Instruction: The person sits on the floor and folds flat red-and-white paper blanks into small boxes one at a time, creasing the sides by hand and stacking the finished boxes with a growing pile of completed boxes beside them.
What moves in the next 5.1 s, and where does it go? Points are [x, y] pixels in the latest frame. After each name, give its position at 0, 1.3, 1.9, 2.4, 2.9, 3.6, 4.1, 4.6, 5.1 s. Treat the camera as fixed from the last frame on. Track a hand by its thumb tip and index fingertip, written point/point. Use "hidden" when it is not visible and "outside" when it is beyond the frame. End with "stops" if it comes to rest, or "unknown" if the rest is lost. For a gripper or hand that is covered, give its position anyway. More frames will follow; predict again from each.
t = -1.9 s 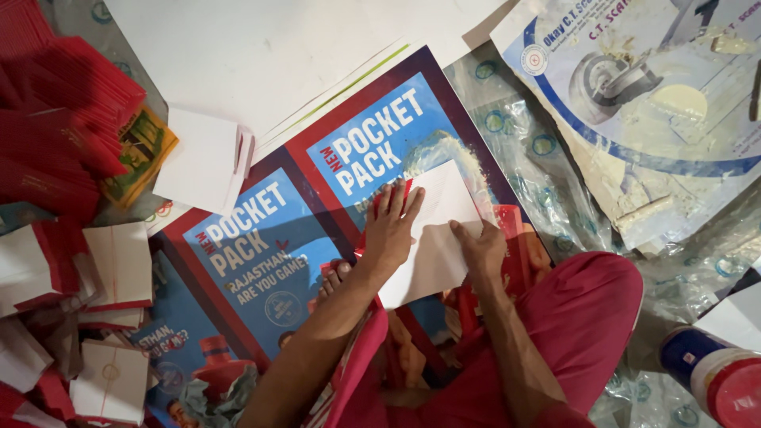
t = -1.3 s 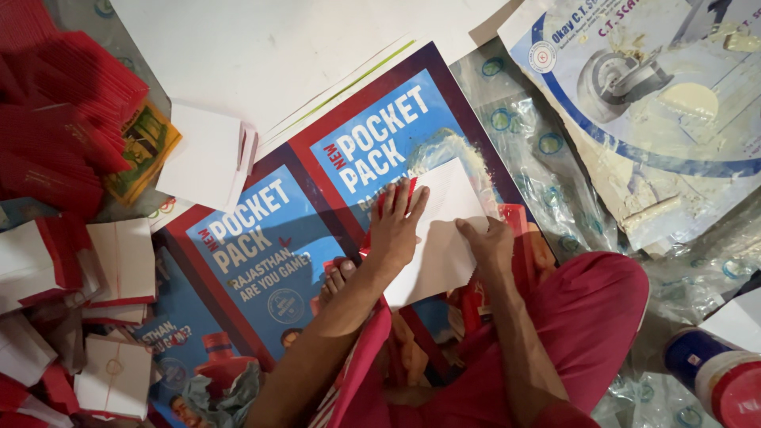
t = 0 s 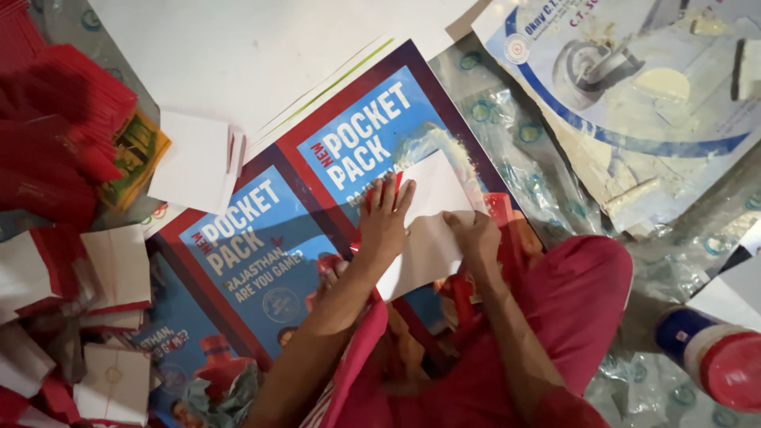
left hand: [408, 231]/[411, 182] [422, 238]/[405, 189] [426, 236]/[410, 189] [425, 234]/[411, 186] [424, 235]/[410, 187] [409, 236]/[403, 189] [388, 193]/[381, 187] [394, 191]/[382, 185] [397, 205]/[387, 193]
right hand: [447, 218]/[459, 219] [475, 221]/[476, 212] [447, 224]/[456, 219] [448, 246]/[465, 257] [445, 264]/[459, 268] [415, 238]/[439, 213] [415, 235]/[438, 208] stops

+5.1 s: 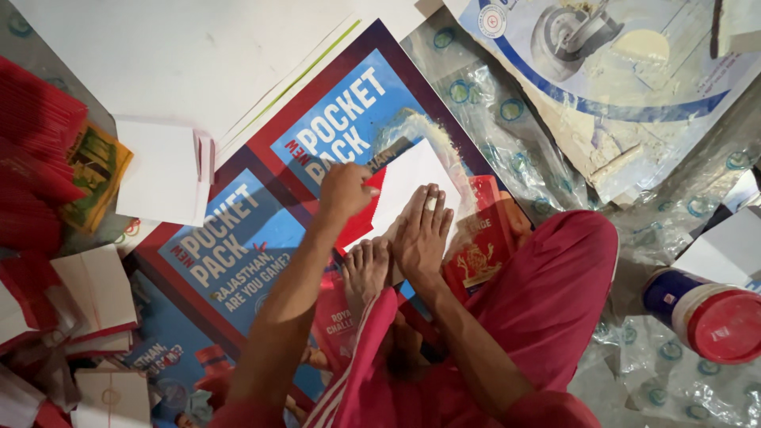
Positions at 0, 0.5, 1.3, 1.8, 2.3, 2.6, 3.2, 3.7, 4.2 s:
left hand: [379, 191]/[369, 181] [378, 194]/[368, 179] [367, 213]/[353, 193] [364, 207]/[353, 191] [370, 195]/[360, 188] [374, 204]/[369, 199] [393, 205]/[386, 171] [376, 191]/[361, 169] [381, 199]/[367, 176]

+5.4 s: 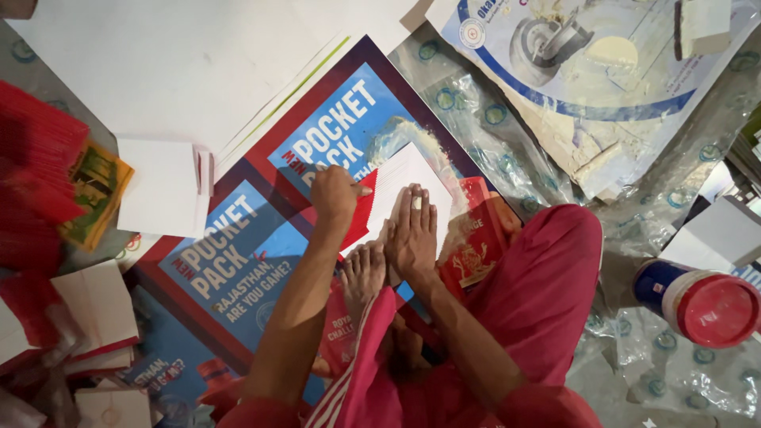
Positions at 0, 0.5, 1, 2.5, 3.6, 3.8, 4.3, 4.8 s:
stack of red-and-white paper blanks: [394, 204] [396, 204] [401, 213] [395, 219] [396, 227] [398, 223] [400, 213] [402, 212]
glue-smeared card spreader: [602, 171] [602, 171] [602, 171] [614, 120] [600, 87] [643, 77] [456, 212] [424, 209]
left hand: [372, 187]/[350, 184] [370, 187]/[350, 172] [410, 232]/[399, 185] [404, 237]/[390, 203] [402, 245]/[389, 210] [404, 241]/[392, 205] [418, 236]/[388, 191] [430, 237]/[383, 187]
right hand: [390, 221]/[411, 190] [394, 220]/[414, 188] [541, 214]/[556, 189] [624, 108]/[621, 115] [614, 80]/[617, 93] [644, 80]/[647, 86] [462, 200]/[468, 201] [437, 199]/[446, 191]

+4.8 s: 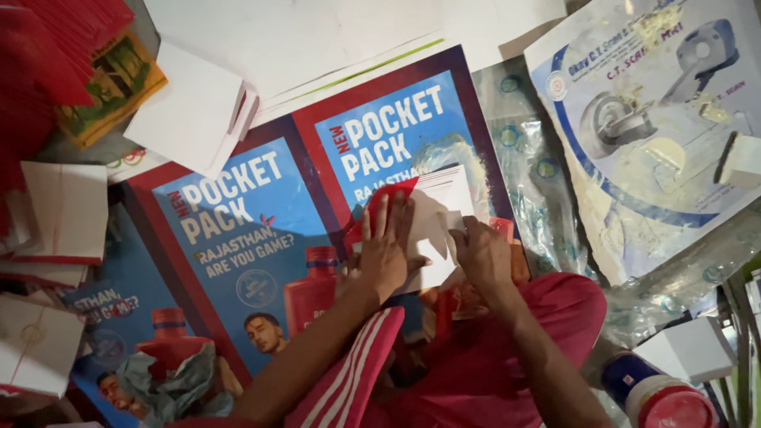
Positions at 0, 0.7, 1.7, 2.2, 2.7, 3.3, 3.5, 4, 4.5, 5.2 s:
glue-smeared card spreader: [449, 237] [459, 231] [448, 241] [484, 185] [468, 223] [502, 182] [463, 235] [467, 213] [451, 242] [459, 254]
right hand: [454, 229]/[465, 225] [457, 227]/[470, 231] [456, 232]/[469, 234] [488, 186]/[499, 189] [467, 214]/[482, 212] [499, 183]/[508, 193] [469, 228]/[476, 229] [467, 212]/[475, 215] [454, 237]/[466, 241] [465, 249]/[478, 248]

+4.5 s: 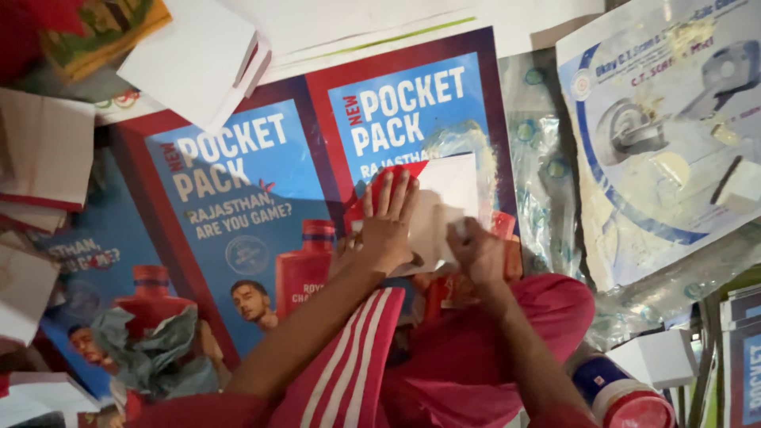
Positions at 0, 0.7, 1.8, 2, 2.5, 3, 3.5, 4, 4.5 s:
glue-smeared card spreader: [447, 232] [454, 244] [504, 207] [467, 190] [472, 180] [439, 187] [425, 203] [459, 158] [457, 196]
left hand: [413, 246]/[414, 180] [419, 258]/[415, 179] [419, 244]/[413, 180] [418, 240]/[389, 176] [421, 241]/[380, 173] stops
right hand: [451, 227]/[462, 232] [459, 240]/[472, 241] [509, 207]/[516, 229] [469, 193]/[477, 190] [475, 179]/[484, 192] [452, 190]/[447, 189] [438, 198]/[434, 201] [473, 160]/[470, 155] [470, 189]/[472, 191]

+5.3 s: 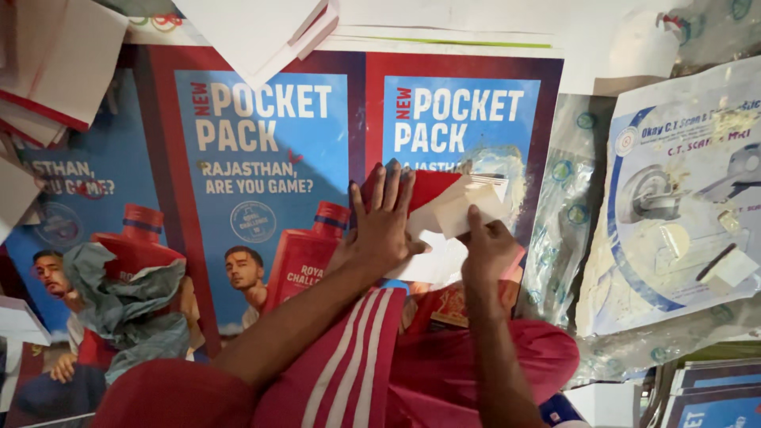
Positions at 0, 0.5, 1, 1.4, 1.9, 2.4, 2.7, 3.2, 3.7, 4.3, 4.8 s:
stack of red-and-white paper blanks: [435, 226] [436, 226] [438, 226] [437, 226] [436, 227] [435, 228] [435, 230] [433, 232] [432, 231] [418, 228] [416, 222]
glue-smeared card spreader: [467, 209] [467, 228] [435, 224] [455, 201] [492, 173] [491, 222] [504, 213] [504, 177] [499, 170] [589, 322] [583, 333]
left hand: [434, 253]/[406, 174] [431, 251]/[408, 174] [431, 250]/[409, 174] [429, 252]/[409, 175] [427, 254]/[407, 177] [429, 252]/[406, 174] [429, 252]/[405, 174] [424, 254]/[402, 176] [423, 254]/[400, 177] [414, 252]/[391, 172] [409, 252]/[384, 170]
right hand: [476, 210]/[471, 219] [471, 213]/[482, 222] [441, 226]/[445, 223] [459, 209]/[466, 203] [500, 173]/[511, 177] [501, 220]/[496, 216] [515, 216]/[507, 213] [524, 181]/[527, 181] [514, 175]/[517, 175] [596, 332]/[596, 331] [598, 337]/[594, 329]

